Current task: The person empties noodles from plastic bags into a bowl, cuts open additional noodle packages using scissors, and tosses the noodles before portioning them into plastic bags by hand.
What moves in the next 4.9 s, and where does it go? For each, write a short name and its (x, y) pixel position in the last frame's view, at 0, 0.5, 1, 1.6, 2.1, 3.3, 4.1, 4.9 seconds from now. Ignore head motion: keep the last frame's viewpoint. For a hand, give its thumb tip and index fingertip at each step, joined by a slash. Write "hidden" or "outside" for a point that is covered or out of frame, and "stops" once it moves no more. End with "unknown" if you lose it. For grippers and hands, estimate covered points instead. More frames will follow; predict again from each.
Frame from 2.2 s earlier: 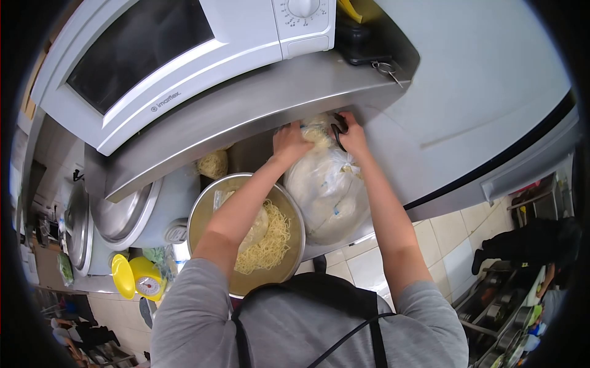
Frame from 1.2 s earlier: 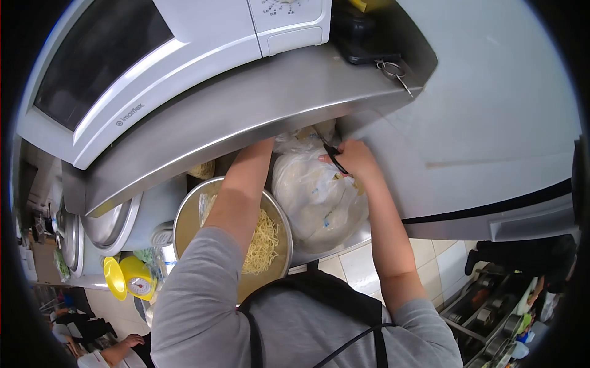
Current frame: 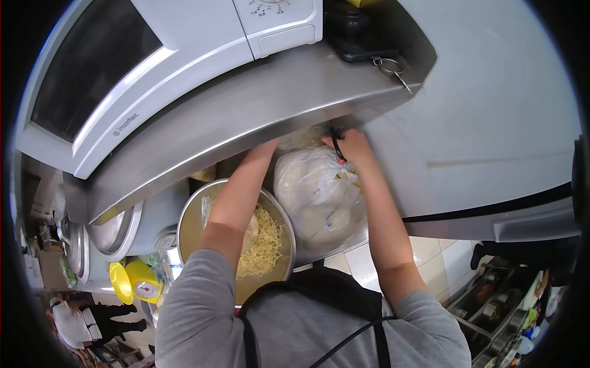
black-handled scissors: (336, 142) (345, 140) (333, 133) (320, 126) (324, 200) (279, 293) (246, 294) (364, 272)
oval bundle of yellow noodles: (302, 138) (290, 130) (287, 134) (254, 165) (237, 254) (245, 275) (244, 279) (255, 268)
large crumpled clear plastic bag: (304, 139) (300, 143) (298, 144) (307, 145) (274, 177) (274, 177) (274, 177) (304, 122)
clear plastic noodle wrapper: hidden (290, 129) (287, 132) (256, 161) (241, 249) (243, 265) (243, 274) (255, 268)
left hand: (291, 121)/(289, 116) (262, 104)/(260, 100) (271, 117)/(270, 111) (184, 132)/(187, 122) (205, 235)/(201, 233) (217, 280)/(219, 278) (227, 278)/(229, 279) (288, 121)/(277, 116)
right hand: (326, 139)/(341, 150) (338, 143)/(352, 140) (330, 125)/(332, 120) (336, 130)/(339, 125) (336, 221)/(345, 211) (297, 310)/(296, 283) (261, 311)/(267, 284) (357, 290)/(373, 283)

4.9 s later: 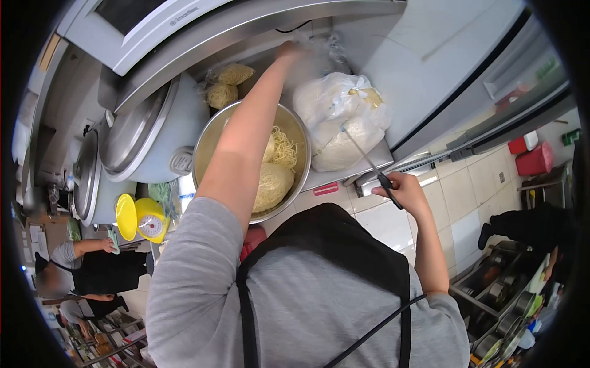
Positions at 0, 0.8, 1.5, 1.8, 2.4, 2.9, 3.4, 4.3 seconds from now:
black-handled scissors: (378, 174) (410, 90) (367, 128) (388, 138) (381, 141) (386, 140) (389, 152) (333, 135)
long bundle of yellow noodles: (367, 96) (367, 96) (367, 96) (367, 96) (367, 96) (352, 91) (340, 73) (210, 155)
large crumpled clear plastic bag: (321, 53) (308, 61) stops
clear plastic noodle wrapper: hidden hidden (363, 104) (363, 104) (363, 104) (350, 92) (337, 74) (212, 153)
left hand: (307, 47)/(298, 46) (297, 112)/(299, 101) (318, 106)/(326, 106) (344, 89)/(347, 84) (334, 70)/(335, 63) (369, 109)/(373, 100) (327, 78)/(325, 57) (220, 179)/(228, 166)
right hand: (372, 192)/(387, 190) (414, 113)/(416, 85) (366, 145)/(378, 134) (380, 148)/(389, 137) (377, 153)/(386, 141) (376, 152)/(387, 139) (380, 154)/(389, 139) (321, 160)/(328, 137)

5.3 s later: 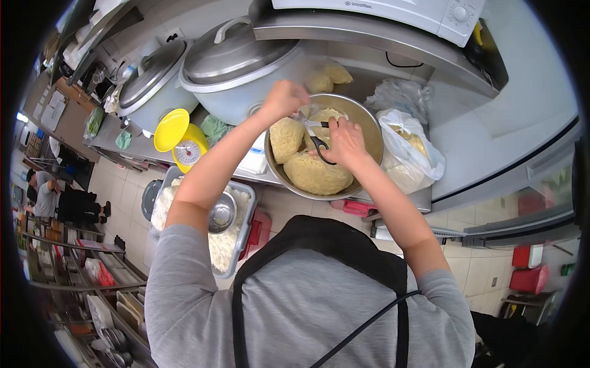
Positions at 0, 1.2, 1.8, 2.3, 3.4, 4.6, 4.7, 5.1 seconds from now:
black-handled scissors: (313, 132) (492, 106) (465, 59) stops
long bundle of yellow noodles: (287, 138) (299, 125) (299, 125) (299, 125) (306, 112) (306, 126) (302, 129) (295, 134)
round bundle of yellow noodles: (325, 126) (325, 126) (325, 126) (325, 126) (334, 146) (340, 146) stops
clear plastic noodle wrapper: (289, 133) (299, 123) (299, 123) (299, 123) (306, 112) (308, 119) (304, 123) (298, 127)
clear plastic noodle wrapper: (325, 126) (325, 126) (325, 126) (325, 126) (334, 146) (340, 146) stops
left hand: (307, 99)/(306, 100) (286, 110)/(289, 109) (362, 97)/(361, 93) (395, 105)/(389, 92) (300, 123)/(295, 100) (306, 117)/(305, 101) (304, 119)/(303, 105) (277, 143)/(268, 126)
right hand: (315, 150)/(333, 121) (499, 123)/(503, 118) (489, 77)/(492, 75) (440, 124)/(441, 121) (332, 143)/(338, 130) (316, 93)/(314, 96) (311, 100)/(311, 96) (294, 113)/(296, 110)

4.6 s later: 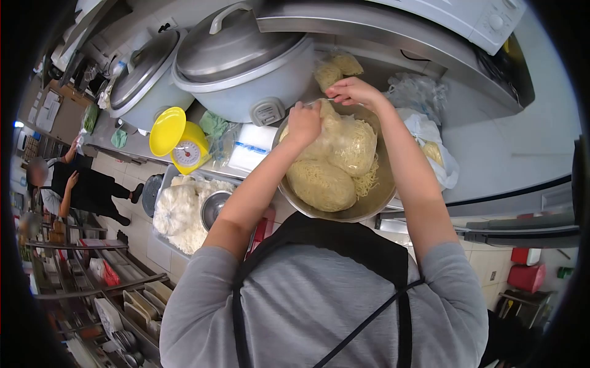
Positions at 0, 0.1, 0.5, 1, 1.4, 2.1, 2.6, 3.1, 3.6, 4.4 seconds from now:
long bundle of yellow noodles: (318, 129) (313, 132) (306, 137) (320, 123) (313, 129) stops
round bundle of yellow noodles: (352, 146) (352, 146) (352, 146) (352, 146) (352, 146) (352, 146) (353, 145) (360, 137) (354, 147) (357, 152)
clear plastic noodle wrapper: (320, 121) (316, 125) (308, 130) (326, 133) (316, 134) (426, 89) hidden hidden hidden hidden
clear plastic noodle wrapper: (352, 146) (352, 146) (352, 146) (352, 146) (352, 146) (352, 146) (353, 145) (359, 133) (355, 147) (296, 81)
left hand: (317, 119)/(316, 100) (314, 120)/(313, 103) (285, 148)/(275, 128) (304, 145)/(303, 124) (293, 127)/(296, 124) (330, 133)/(332, 126) (351, 130)/(349, 116) (346, 120)/(350, 117) (349, 154)/(363, 126) (290, 74)/(291, 72)
right hand: (328, 91)/(326, 93) (323, 99)/(322, 93) (304, 114)/(306, 110) (346, 137)/(347, 135) (340, 123)/(343, 121) (427, 86)/(435, 74) (354, 159)/(370, 145) (360, 136)/(385, 113) (367, 159)/(371, 152) (332, 205)/(326, 173)

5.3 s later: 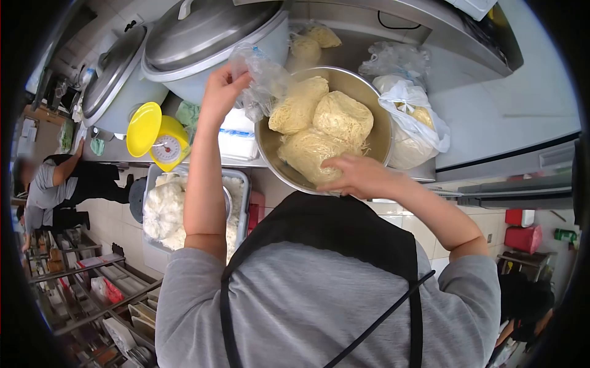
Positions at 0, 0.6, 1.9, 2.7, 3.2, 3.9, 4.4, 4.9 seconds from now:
oval bundle of yellow noodles: (313, 156) (310, 155) (297, 144) stops
large crumpled clear plastic bag: (396, 61) (396, 61) (396, 61) (404, 71) (420, 86) (416, 73) stops
clear plastic noodle wrapper: (261, 81) (257, 86) (336, 84) (395, 68) hidden hidden hidden hidden
clear plastic noodle wrapper: (318, 163) (320, 166) (335, 112) (394, 73) hidden hidden hidden hidden
left hand: (250, 75)/(252, 74) (244, 80)/(246, 78) (331, 85)/(334, 67) (390, 74)/(377, 58) (414, 96)/(420, 97) (236, 117)/(234, 107) (198, 111)/(190, 106) (226, 128)/(225, 127)
right hand: (340, 185)/(333, 179) (331, 193)/(326, 185) (353, 84)/(348, 74) (413, 81)/(413, 82) (436, 81)/(433, 73) (320, 26)/(324, 15) (293, 73)/(290, 63) (336, 111)/(336, 101)

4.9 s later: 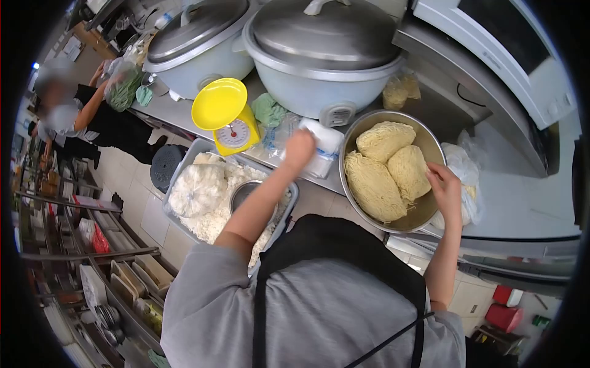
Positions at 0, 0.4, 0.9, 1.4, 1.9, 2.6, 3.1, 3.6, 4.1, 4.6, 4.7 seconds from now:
oval bundle of yellow noodles: (373, 187) (373, 187) (373, 187) (373, 187) (373, 187) (372, 186) (384, 190) (398, 187) (400, 179) (380, 184) (380, 183)
small clear portion bag: (288, 143) (310, 137) (284, 134) (250, 113) (333, 171) (319, 138) (312, 153) (317, 155) stops
left hand: (308, 140)/(307, 139) (303, 138)/(305, 136) (275, 127)/(276, 125) (224, 104)/(227, 97) (339, 158)/(335, 158) (307, 149)/(305, 136) (298, 166)/(298, 155) (301, 166)/(301, 155) (297, 169)/(299, 157) stops
right hand: (427, 172)/(429, 164) (384, 157)/(384, 146) (320, 148)/(320, 149) (302, 150)/(296, 145) (347, 168)/(358, 163) (371, 203)/(364, 173) (387, 184)/(390, 168) (415, 170)/(411, 153) (423, 163)/(420, 148) (372, 183)/(357, 173) (371, 179)/(357, 170)

